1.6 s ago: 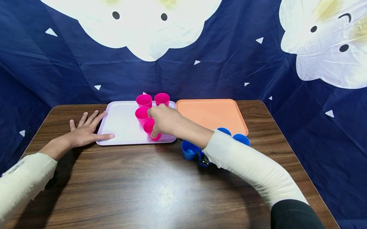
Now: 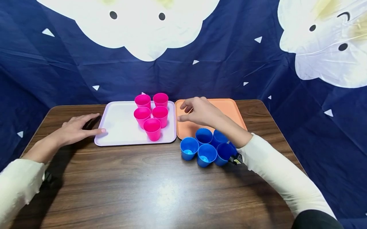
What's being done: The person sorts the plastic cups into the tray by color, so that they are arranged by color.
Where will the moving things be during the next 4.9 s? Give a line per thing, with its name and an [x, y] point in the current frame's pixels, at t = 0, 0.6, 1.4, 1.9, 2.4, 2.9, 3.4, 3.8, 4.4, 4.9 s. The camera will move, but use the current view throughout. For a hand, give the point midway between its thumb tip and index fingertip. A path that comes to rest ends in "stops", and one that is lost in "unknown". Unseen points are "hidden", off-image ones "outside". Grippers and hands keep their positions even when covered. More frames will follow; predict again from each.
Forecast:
left hand: [94, 122] [82, 124] [85, 131] [98, 141] [108, 147] [126, 150] [154, 155] [167, 150] [183, 146] [186, 147]
right hand: [174, 114] [199, 108] [224, 111] [231, 115] stops

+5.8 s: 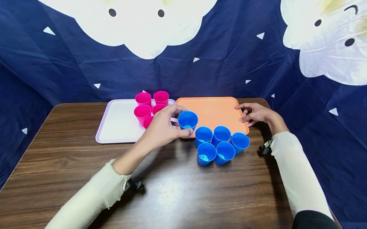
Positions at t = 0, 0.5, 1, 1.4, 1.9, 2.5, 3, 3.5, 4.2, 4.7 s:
blue plastic cup: [188, 122] [192, 110] [193, 105] [194, 101] stops
left hand: [185, 121] [189, 108] [190, 99] [189, 95] [190, 95] [189, 93] [193, 98] [197, 114] [195, 130] [197, 136]

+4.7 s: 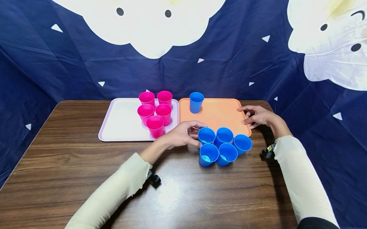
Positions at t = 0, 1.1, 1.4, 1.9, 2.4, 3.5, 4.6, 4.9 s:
blue plastic cup: [206, 136] [202, 123] [200, 119] [199, 115] stops
left hand: [200, 136] [198, 121] [196, 116] [194, 112] [194, 112] [190, 124] [202, 154] [205, 157]

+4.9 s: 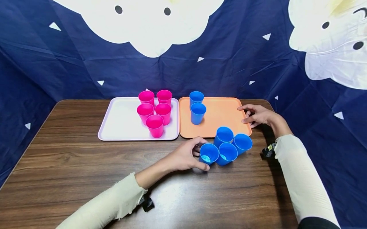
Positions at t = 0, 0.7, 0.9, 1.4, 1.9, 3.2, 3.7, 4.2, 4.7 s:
blue plastic cup: [209, 154] [205, 148] [203, 140] [201, 125] stops
left hand: [205, 157] [202, 149] [200, 141] [197, 125] [193, 124] [190, 130] [194, 142] [211, 152] [219, 156]

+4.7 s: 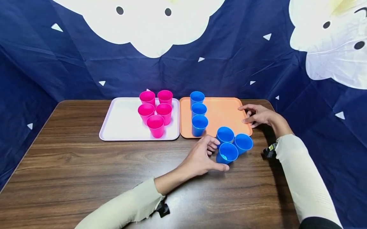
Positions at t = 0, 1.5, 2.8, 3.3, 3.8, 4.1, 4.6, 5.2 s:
blue plastic cup: [228, 153] [229, 157] [224, 101] [218, 94] [217, 98] stops
left hand: [220, 156] [224, 158] [225, 97] [215, 89] [216, 95] stops

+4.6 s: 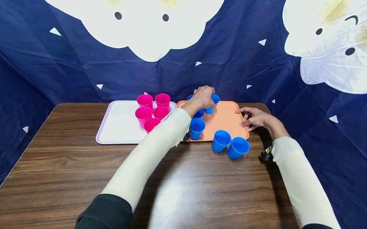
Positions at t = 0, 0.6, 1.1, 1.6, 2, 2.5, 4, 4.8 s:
blue plastic cup: [221, 141] [221, 141] [221, 141] [221, 141] [221, 141] [221, 141] [222, 139] [221, 122]
left hand: [211, 99] [213, 99] [217, 103] [228, 110] [232, 123] [230, 136] [225, 138] [223, 120]

